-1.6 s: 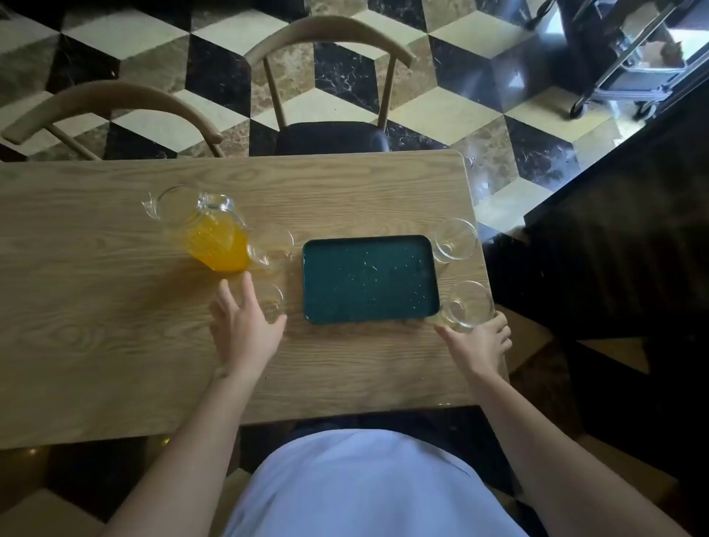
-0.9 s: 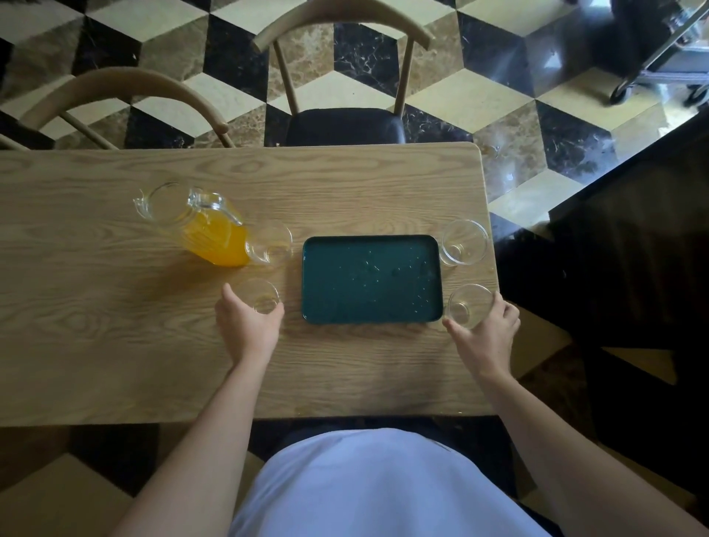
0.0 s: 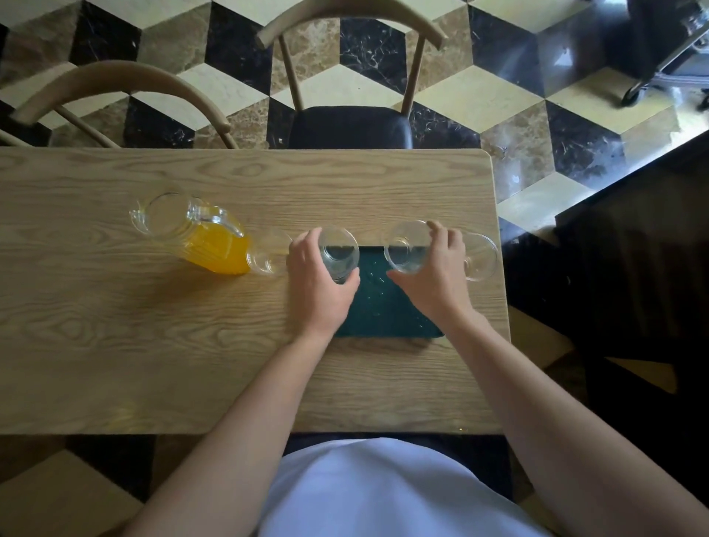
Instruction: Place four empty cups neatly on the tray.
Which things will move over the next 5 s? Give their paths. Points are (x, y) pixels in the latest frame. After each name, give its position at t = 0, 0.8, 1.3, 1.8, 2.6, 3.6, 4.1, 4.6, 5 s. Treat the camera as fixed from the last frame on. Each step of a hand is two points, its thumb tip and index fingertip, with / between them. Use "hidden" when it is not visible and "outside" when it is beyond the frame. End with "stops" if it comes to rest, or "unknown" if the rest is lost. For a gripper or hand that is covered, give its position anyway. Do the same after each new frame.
clear plastic cup: (337, 255) (354, 256) (349, 253) stops
clear plastic cup: (409, 247) (397, 256) stops
clear plastic cup: (268, 254) (268, 254) (268, 254) (268, 254) (273, 246) (332, 279) (344, 313) (348, 307) (349, 308)
clear plastic cup: (477, 257) (477, 257) (477, 257) (477, 257) (471, 253) (420, 283) (409, 313) stops
left hand: (356, 272)/(316, 233) (365, 275)/(336, 236) (372, 264)/(330, 221) (282, 268)/(227, 268) (299, 246)/(246, 237) (355, 296)/(312, 261) (368, 332)/(322, 293) (367, 328)/(326, 283) (368, 328)/(325, 282)
right hand: (390, 273)/(431, 222) (382, 280)/(418, 234) (380, 280)/(422, 227) (445, 272)/(507, 244) (447, 264)/(491, 237) (406, 314)/(426, 257) (391, 339)/(422, 284) stops

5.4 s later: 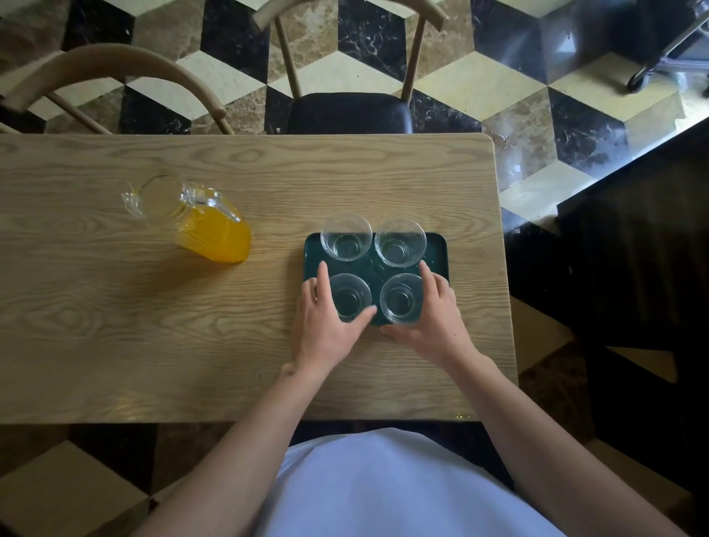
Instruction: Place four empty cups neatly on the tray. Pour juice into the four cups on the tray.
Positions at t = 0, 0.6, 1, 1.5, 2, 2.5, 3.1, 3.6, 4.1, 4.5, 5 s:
ribbed glass pitcher: (195, 219) (195, 219) (195, 219) (195, 219) (195, 219) (178, 219) (172, 208) (353, 271) (495, 368) (472, 366) (476, 368)
left hand: (373, 306)/(320, 263) (321, 243)/(312, 248) (322, 253)/(320, 247) (265, 254)/(268, 254) (119, 238)/(157, 222) (139, 235)/(177, 224) (129, 226)/(159, 212) (288, 278)/(331, 258) (433, 361)/(469, 348) (412, 337)/(453, 343) (420, 345)/(457, 351)
right hand: (381, 326)/(424, 261) (430, 252)/(422, 254) (429, 255)/(421, 262) (419, 223)/(424, 218) (231, 216)/(228, 192) (178, 210)/(183, 210) (147, 183)/(148, 184) (363, 258)/(375, 254) (520, 371)/(523, 362) (476, 345)/(488, 358) (453, 325)/(472, 341)

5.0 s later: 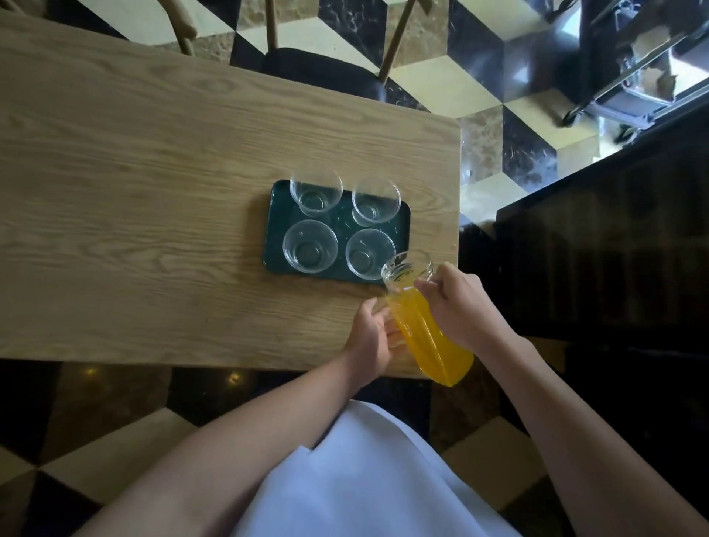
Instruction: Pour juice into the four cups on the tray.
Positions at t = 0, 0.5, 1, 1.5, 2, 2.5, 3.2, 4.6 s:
ribbed glass pitcher: (428, 322) (433, 318) (435, 315) (440, 314) (440, 315) (440, 317) (430, 301) (453, 243)
left hand: (377, 301)/(410, 309) (384, 302)/(416, 306) (383, 304)/(416, 305) (384, 312)/(417, 306) (386, 313)/(418, 307) (386, 314)/(419, 308) (381, 295)/(411, 289) (393, 222)/(416, 239)
right hand: (417, 274)/(431, 291) (409, 266)/(429, 281) (402, 258)/(424, 273) (398, 254)/(418, 267) (397, 253)/(418, 269) (395, 255)/(417, 268) (413, 242)/(432, 263) (417, 187)/(442, 199)

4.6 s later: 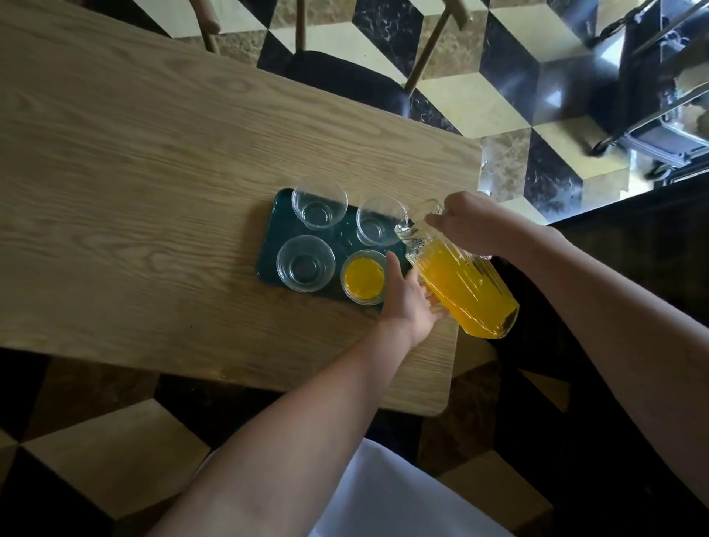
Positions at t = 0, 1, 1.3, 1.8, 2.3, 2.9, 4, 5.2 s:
ribbed glass pitcher: (460, 277) (457, 277) (457, 277) (460, 277) (460, 274) (458, 274) (448, 263) (400, 243)
left hand: (397, 247)/(421, 266) (397, 252)/(423, 268) (394, 254)/(426, 268) (389, 251)/(425, 263) (389, 248)/(417, 266) (388, 250)/(420, 264) (379, 231)/(413, 245) (352, 253)/(376, 237)
right hand: (426, 214)/(452, 229) (410, 212)/(435, 222) (407, 212)/(432, 221) (406, 208)/(433, 218) (407, 203)/(434, 213) (400, 205)/(428, 216) (415, 181)/(444, 202) (338, 171)/(370, 185)

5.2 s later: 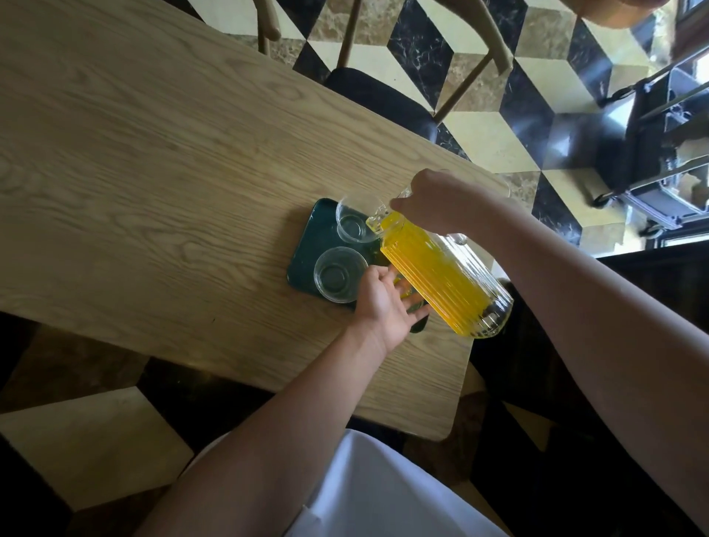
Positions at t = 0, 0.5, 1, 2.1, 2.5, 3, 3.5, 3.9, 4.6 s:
ribbed glass pitcher: (440, 269) (442, 268) (447, 269) (470, 258) (453, 247) (439, 308) (410, 349) (400, 353) (395, 345)
left hand: (389, 272)/(412, 259) (394, 276)/(412, 262) (396, 277)/(417, 263) (408, 265)/(414, 255) (395, 249)/(417, 234) (385, 298)/(406, 283) (366, 334)/(391, 320) (356, 344)/(379, 323) (365, 352)/(366, 332)
right hand: (393, 193)/(422, 211) (392, 199)/(413, 222) (391, 196)/(415, 219) (411, 176)/(435, 199) (416, 151)/(450, 178) (426, 224)/(455, 253) (391, 267)/(409, 289) (379, 271)/(392, 298) (359, 265)/(373, 287)

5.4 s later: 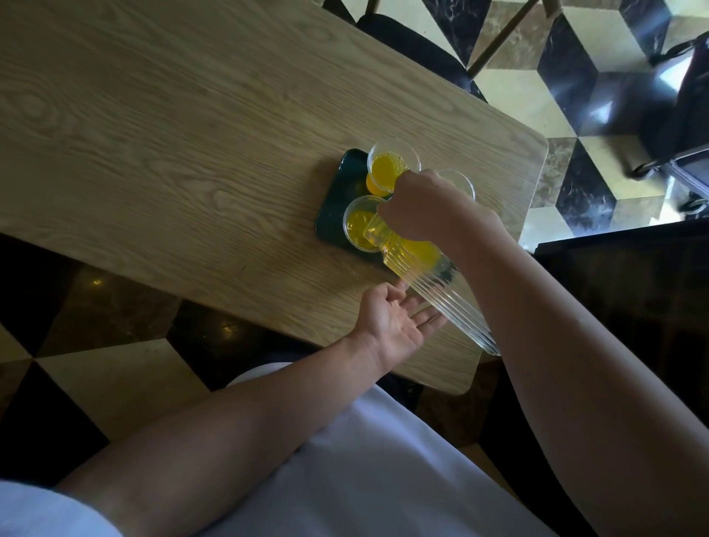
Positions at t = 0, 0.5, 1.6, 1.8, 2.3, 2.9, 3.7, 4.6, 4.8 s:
ribbed glass pitcher: (433, 287) (438, 268) (451, 254) (458, 254) (391, 271) (261, 108) (275, 47) (278, 60) (278, 60)
left hand: (410, 297)/(423, 273) (421, 290)/(442, 263) (413, 287)/(435, 265) (410, 288)/(432, 267) (353, 264)/(349, 261) (176, 75)/(226, 92) (218, 38)/(237, 49) (301, 130)/(308, 128) (334, 195)/(343, 188)
right hand: (397, 204)/(408, 215) (395, 195)/(401, 198) (376, 184)/(379, 191) (361, 195)/(368, 199) (343, 167)/(366, 187) (327, 55)/(324, 81) (326, 26)/(332, 34) (435, 121)/(426, 125) (480, 203)/(471, 201)

